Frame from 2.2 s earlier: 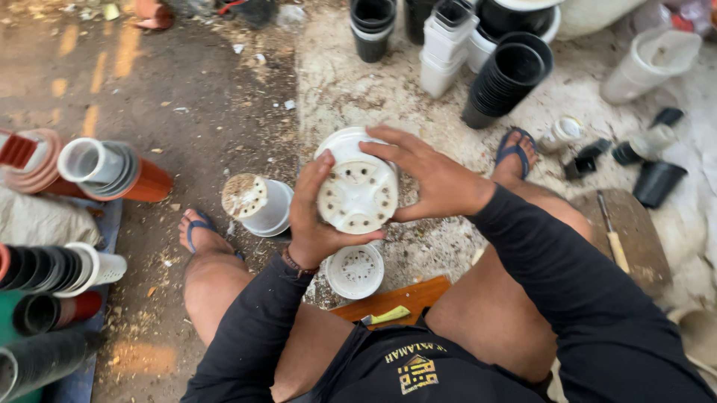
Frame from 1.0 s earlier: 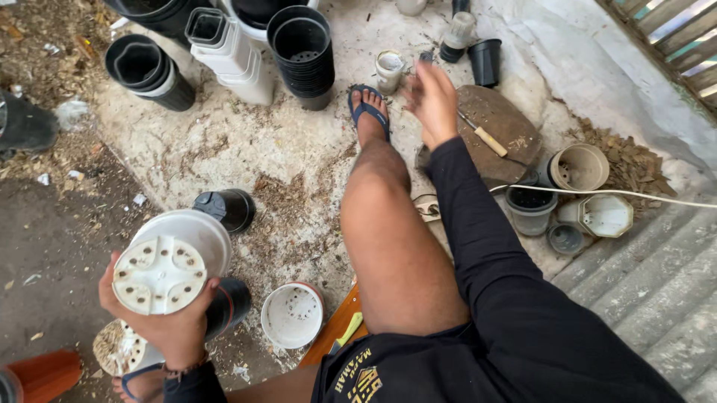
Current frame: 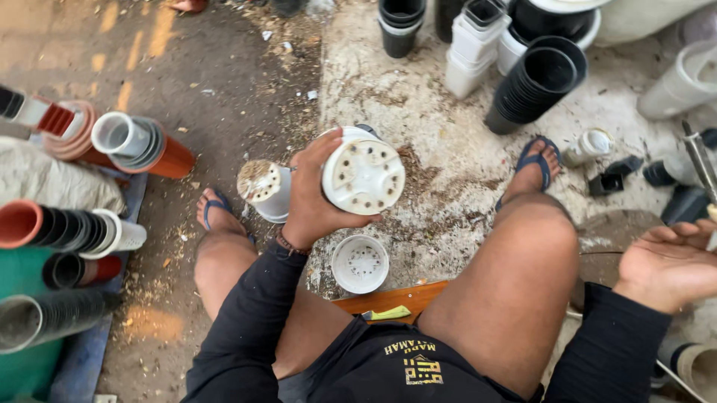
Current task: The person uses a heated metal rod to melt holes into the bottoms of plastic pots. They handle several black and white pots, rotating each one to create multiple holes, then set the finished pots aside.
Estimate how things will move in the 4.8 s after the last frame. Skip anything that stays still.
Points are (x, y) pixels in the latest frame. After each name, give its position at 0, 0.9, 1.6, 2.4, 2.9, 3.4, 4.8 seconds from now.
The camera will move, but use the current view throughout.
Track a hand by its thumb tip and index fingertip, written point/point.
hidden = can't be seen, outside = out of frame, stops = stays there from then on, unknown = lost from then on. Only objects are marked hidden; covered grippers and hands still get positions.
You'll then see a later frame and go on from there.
white plastic pot: (361, 174) (376, 216) (382, 220) (383, 220) (385, 224) (385, 226) (372, 207)
soldering iron with wooden handle: (706, 179) (488, 249) (491, 253) (487, 254) (494, 251) (489, 254) (480, 253)
left hand: (378, 217)/(339, 139) (362, 257)/(376, 173) (369, 260)/(382, 179) (371, 262)/(384, 179) (370, 266)/(386, 180) (369, 270)/(386, 183) (383, 256)/(388, 183)
right hand: outside/(711, 236) (547, 270)/(542, 243) (550, 272)/(542, 249) (544, 271)/(534, 248) (554, 267)/(539, 247) (551, 271)/(537, 248) (532, 269)/(523, 250)

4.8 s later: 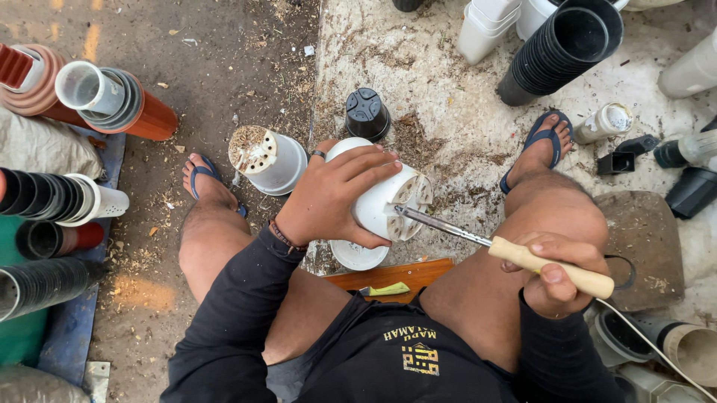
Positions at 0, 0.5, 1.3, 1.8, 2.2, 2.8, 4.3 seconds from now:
white plastic pot: (379, 193) (382, 191) (375, 181) (375, 183) (376, 183) (369, 173) (369, 169)
soldering iron with wooden handle: (495, 245) (538, 236) (520, 249) (508, 245) (506, 244) (513, 251) (488, 258)
left hand: (389, 246)/(398, 167) (381, 242)/(387, 160) (372, 231)/(371, 152) (377, 236)/(378, 160) (378, 238)/(382, 163) (376, 225)/(365, 148) (382, 225)/(373, 151)
right hand: (554, 267)/(543, 244) (616, 266)/(605, 248) (593, 272)/(581, 251) (572, 268)/(561, 248) (571, 266)/(560, 249) (583, 275)/(579, 252) (549, 286)/(538, 261)

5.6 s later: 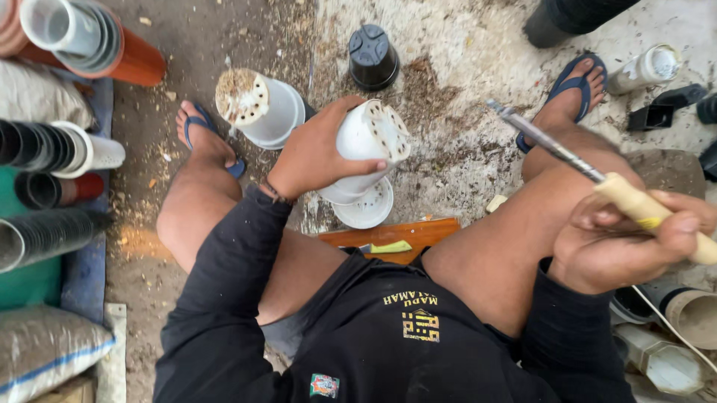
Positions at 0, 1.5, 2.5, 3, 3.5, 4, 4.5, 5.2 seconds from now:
white plastic pot: (365, 146) (365, 208) stops
soldering iron with wooden handle: (607, 182) hidden hidden (667, 239) (674, 224) (670, 212) (662, 177) (662, 177)
white plastic pot with dirty base: (260, 107) (260, 107) (224, 59) (151, 4) (194, 55) (203, 40) (260, 56) (311, 51)
black plastic pot with white label: hidden hidden hidden hidden hidden hidden (324, 57) (392, 30)
black plastic pot with round drain holes: hidden hidden hidden (198, 14) (204, 26) (247, 51) hidden hidden
left hand: (382, 167)/(360, 101) (267, 122)/(248, 109) (197, 26)/(143, 4) outside (217, 96)/(199, 106) (164, 42)/(185, 29) (218, 45)/(214, 18) (351, 77)/(261, 6)
right hand: (687, 236)/(652, 209) outside/(693, 247) (713, 252)/(665, 233) (691, 217)/(644, 203) outside/(685, 220) (704, 225)/(660, 204) outside (412, 10)/(388, 6)

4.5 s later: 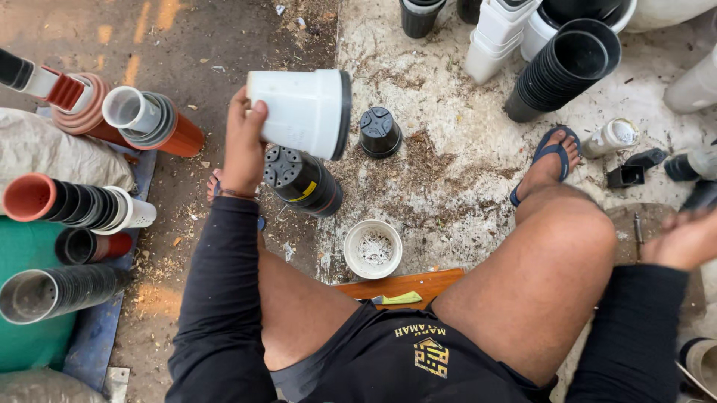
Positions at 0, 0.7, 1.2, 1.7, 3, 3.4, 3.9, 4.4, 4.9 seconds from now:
white plastic pot with dirty base: (295, 112) (349, 105) (277, 82) (348, 102) (388, 248) (371, 245) stops
black plastic pot with white label: (342, 115) (397, 96) (454, 75) (503, 85) (484, 124) (465, 108) (401, 122) (367, 120) (366, 158)
black plastic pot with round drain holes: hidden hidden hidden hidden hidden hidden (465, 125) (480, 123) (513, 142)
left hand: (259, 105)/(256, 86) (365, 129)/(298, 77) (230, 94)/(226, 75) (358, 124)/(293, 54) (372, 251)/(366, 220) (380, 212)/(369, 181) (399, 148)/(355, 99) (325, 119)/(335, 109) (306, 132)/(350, 130)
right hand: outside/(716, 195) (413, 82)/(394, 79) (507, 63)/(492, 64) (498, 86)/(478, 79) (536, 108)/(518, 100) (532, 98)/(510, 87) (500, 102)/(484, 102) (527, 110)/(507, 105) (516, 143)/(503, 138)

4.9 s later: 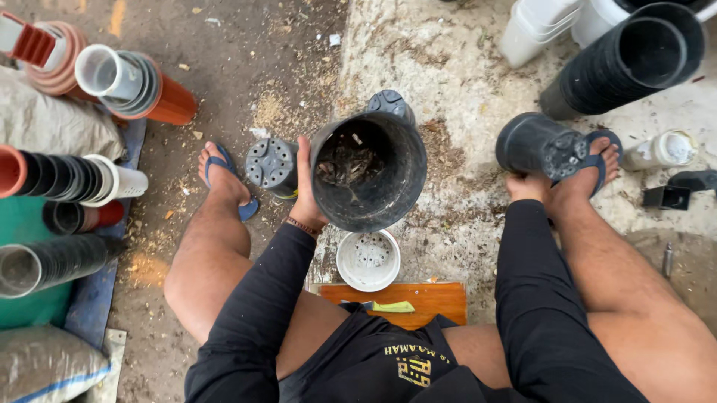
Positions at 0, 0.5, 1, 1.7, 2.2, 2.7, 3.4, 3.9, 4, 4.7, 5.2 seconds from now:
soldering iron with wooden handle: (668, 262) (668, 262) (668, 262) (668, 262) (668, 262) (663, 271) (656, 283) (653, 281) (651, 281) outside (576, 253)
black plastic pot with white label: (367, 171) (367, 174) (428, 75) (474, 85) (434, 81) (405, 166) (386, 186) (388, 181) (381, 186) (362, 202) (360, 199)
black plastic pot with round drain holes: (540, 147) (505, 161) stops
left hand: (300, 140)/(352, 136) (299, 140)/(353, 138) (305, 138)/(333, 121) (316, 136)/(326, 120) (395, 178)/(359, 114) (405, 231)/(365, 165) (400, 227)/(347, 176) (398, 226)/(361, 182) (392, 228)/(353, 187) (386, 248)/(335, 207) (387, 244)/(339, 203)
right hand: (543, 149)/(529, 140) (547, 136)/(563, 128) (472, 89)/(463, 98) (509, 90)/(487, 88) (482, 46)/(451, 56) (463, 131)/(445, 142) (689, 315)/(671, 314) (625, 297)/(645, 281) (670, 292)/(662, 285) outside (652, 367)/(616, 311)

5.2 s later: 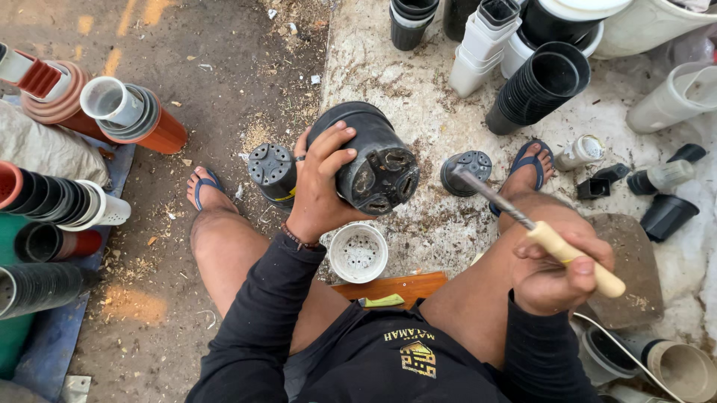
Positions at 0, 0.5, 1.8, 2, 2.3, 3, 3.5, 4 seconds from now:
soldering iron with wooden handle: (536, 228) (494, 241) (491, 242) (487, 254) (476, 254) (472, 255) (477, 258) (465, 257)
left hand: (385, 207)/(352, 153) (384, 202)/(368, 165) (385, 207)/(371, 166) (385, 203)/(361, 157) (385, 203)/(357, 155) (386, 204)/(360, 157) (386, 204)/(366, 157) (391, 209)/(381, 164)
right hand: (598, 263)/(567, 236) (541, 268)/(545, 245) (542, 262)/(528, 249) (543, 272)/(527, 257) (522, 271)/(509, 254) (515, 269)/(503, 254) (529, 279)/(512, 256) (508, 276)/(496, 257)

